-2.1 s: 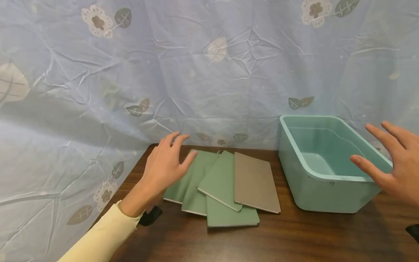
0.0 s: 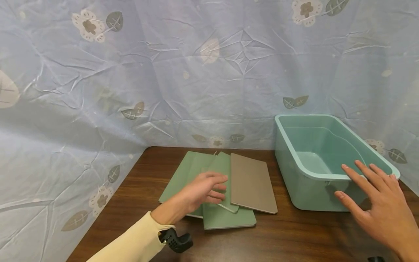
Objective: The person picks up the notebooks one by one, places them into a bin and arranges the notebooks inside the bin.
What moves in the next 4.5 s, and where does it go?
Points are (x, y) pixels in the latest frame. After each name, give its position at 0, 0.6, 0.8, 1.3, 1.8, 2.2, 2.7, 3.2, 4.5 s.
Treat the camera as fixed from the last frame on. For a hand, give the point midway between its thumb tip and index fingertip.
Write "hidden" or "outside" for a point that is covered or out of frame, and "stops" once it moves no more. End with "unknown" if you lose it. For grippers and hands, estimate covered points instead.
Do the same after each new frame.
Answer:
left hand: (219, 174) (219, 174) (220, 174) (223, 174) (227, 177) (233, 184) (235, 185) (237, 186) (233, 181)

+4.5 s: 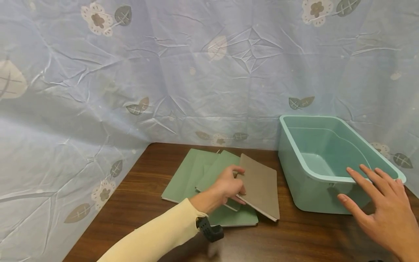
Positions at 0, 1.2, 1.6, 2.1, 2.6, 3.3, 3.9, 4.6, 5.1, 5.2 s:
brown notebook: (259, 186) (260, 130) (272, 128) (283, 123) (292, 122) (308, 125) (319, 128) (323, 129) (325, 133) (314, 163)
left hand: (237, 180) (230, 133) (241, 130) (252, 125) (261, 123) (276, 123) (290, 125) (300, 125) (297, 121) (294, 115)
right hand: (331, 180) (331, 180) (331, 181) (332, 182) (339, 178) (347, 177) stops

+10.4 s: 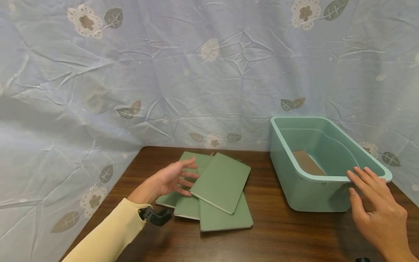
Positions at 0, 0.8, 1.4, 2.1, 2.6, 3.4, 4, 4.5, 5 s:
green notebook: (221, 182) (222, 183) (224, 183) (230, 187) (232, 180) (233, 138) (241, 123) (244, 116) (254, 117)
left hand: (191, 163) (196, 175) (199, 177) (205, 183) (206, 176) (212, 143) (213, 128) (218, 122) (232, 121)

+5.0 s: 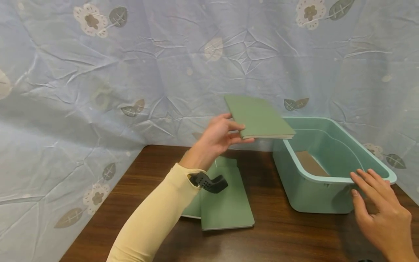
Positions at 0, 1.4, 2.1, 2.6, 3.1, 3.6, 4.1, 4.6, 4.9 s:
green notebook: (258, 116) (304, 119) (310, 119) (313, 122) (319, 125) hidden hidden hidden hidden
left hand: (235, 121) (284, 124) (291, 123) (293, 124) (288, 120) (278, 110) (278, 110) (280, 114) (278, 121)

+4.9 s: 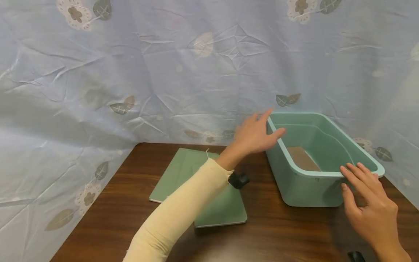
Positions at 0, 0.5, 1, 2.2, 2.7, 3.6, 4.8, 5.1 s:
green notebook: (222, 202) (222, 202) (222, 202) (222, 202) (222, 202) (222, 202) (217, 195) (218, 195)
left hand: (269, 118) (254, 121) (233, 129) (191, 142) (176, 147) (177, 184) (184, 185) (188, 185)

